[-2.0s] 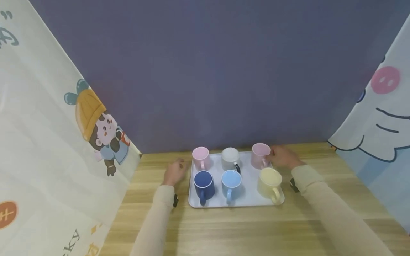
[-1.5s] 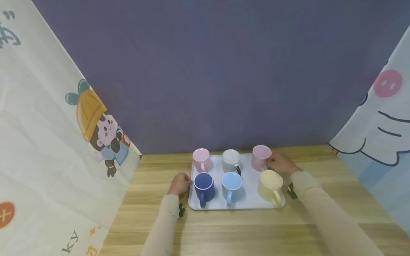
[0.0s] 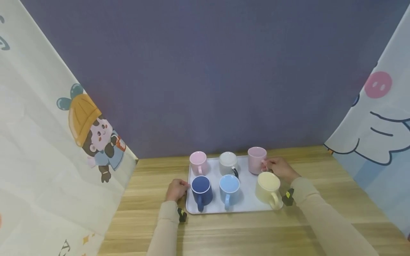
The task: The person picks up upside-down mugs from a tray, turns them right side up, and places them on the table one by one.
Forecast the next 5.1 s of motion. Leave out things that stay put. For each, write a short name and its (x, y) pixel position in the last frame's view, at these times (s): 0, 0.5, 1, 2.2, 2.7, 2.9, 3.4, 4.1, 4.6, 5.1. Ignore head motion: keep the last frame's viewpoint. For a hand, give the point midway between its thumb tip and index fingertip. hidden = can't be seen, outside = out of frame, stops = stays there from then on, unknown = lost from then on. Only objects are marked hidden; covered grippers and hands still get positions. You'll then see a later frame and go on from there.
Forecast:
pink mug: (257, 160) (256, 154) (257, 151) (249, 148) (249, 147) (250, 146) (252, 145) (251, 144) (240, 145) (237, 146)
left hand: (189, 188) (189, 188) (189, 188) (189, 188) (189, 188) (189, 188) (189, 188) (188, 172) (233, 160) (235, 160)
right hand: (266, 165) (266, 160) (266, 157) (263, 157) (263, 157) (264, 157) (265, 156) (264, 156) (253, 157) (250, 158)

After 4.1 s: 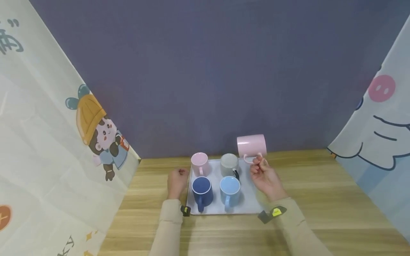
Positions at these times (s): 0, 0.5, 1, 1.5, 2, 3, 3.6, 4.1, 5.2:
pink mug: (251, 146) (240, 146) (238, 147) (235, 147) (230, 147) (213, 155) (181, 154) (177, 160) (177, 166)
left hand: (189, 173) (233, 161) (235, 161) (235, 162) (236, 164) (204, 168) (176, 167) (173, 171) (175, 174)
right hand: (264, 158) (253, 158) (250, 160) (248, 160) (248, 164) (280, 167) (288, 176) (286, 190) (285, 194)

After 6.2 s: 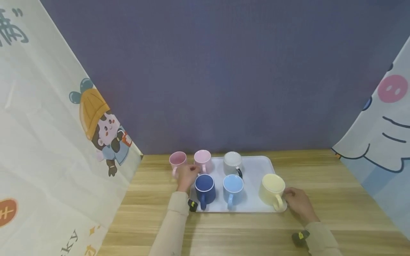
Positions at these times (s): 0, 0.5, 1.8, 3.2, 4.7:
pink mug: (203, 161) (203, 161) (202, 157) (201, 152) (216, 145)
left hand: (201, 169) (207, 166) (201, 167) (200, 162) (214, 154)

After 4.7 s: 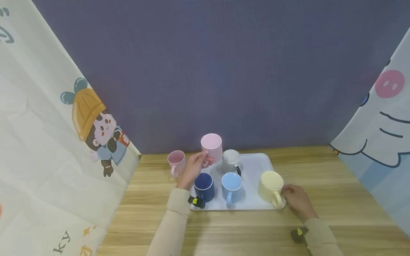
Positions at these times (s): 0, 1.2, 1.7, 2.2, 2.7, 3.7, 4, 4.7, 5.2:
pink mug: (212, 147) (214, 148) (217, 151) (223, 151) (225, 152) (231, 154) (229, 153) (229, 157) (230, 163)
left hand: (210, 156) (205, 162) (210, 165) (219, 163) (221, 165) (230, 167) (233, 172) (197, 169) (186, 188)
right hand: (286, 191) (292, 182) (258, 175) (227, 175) (235, 169) (238, 169) (238, 172) (238, 180) (246, 183)

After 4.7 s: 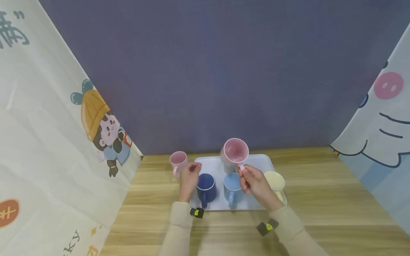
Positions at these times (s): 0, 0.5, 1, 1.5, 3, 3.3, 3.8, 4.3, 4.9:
pink mug: (234, 153) (235, 159) (246, 157) (270, 146) (286, 157) stops
left hand: (202, 167) (191, 186) (193, 191) stops
right hand: (244, 174) (251, 177) (262, 175) (283, 163) (293, 168) (293, 168) (294, 167) (292, 171) (289, 183)

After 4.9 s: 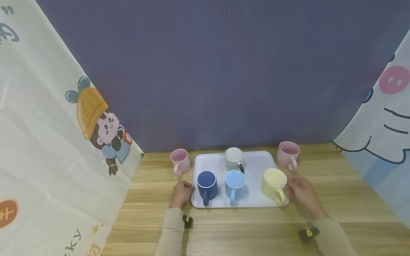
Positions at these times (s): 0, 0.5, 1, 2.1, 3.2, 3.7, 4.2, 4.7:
pale yellow mug: (274, 183) (274, 183) (273, 181) (267, 166) (266, 152) (261, 150) (257, 148) (258, 147)
right hand: (291, 180) (287, 191) (283, 194) (279, 176) (277, 160) stops

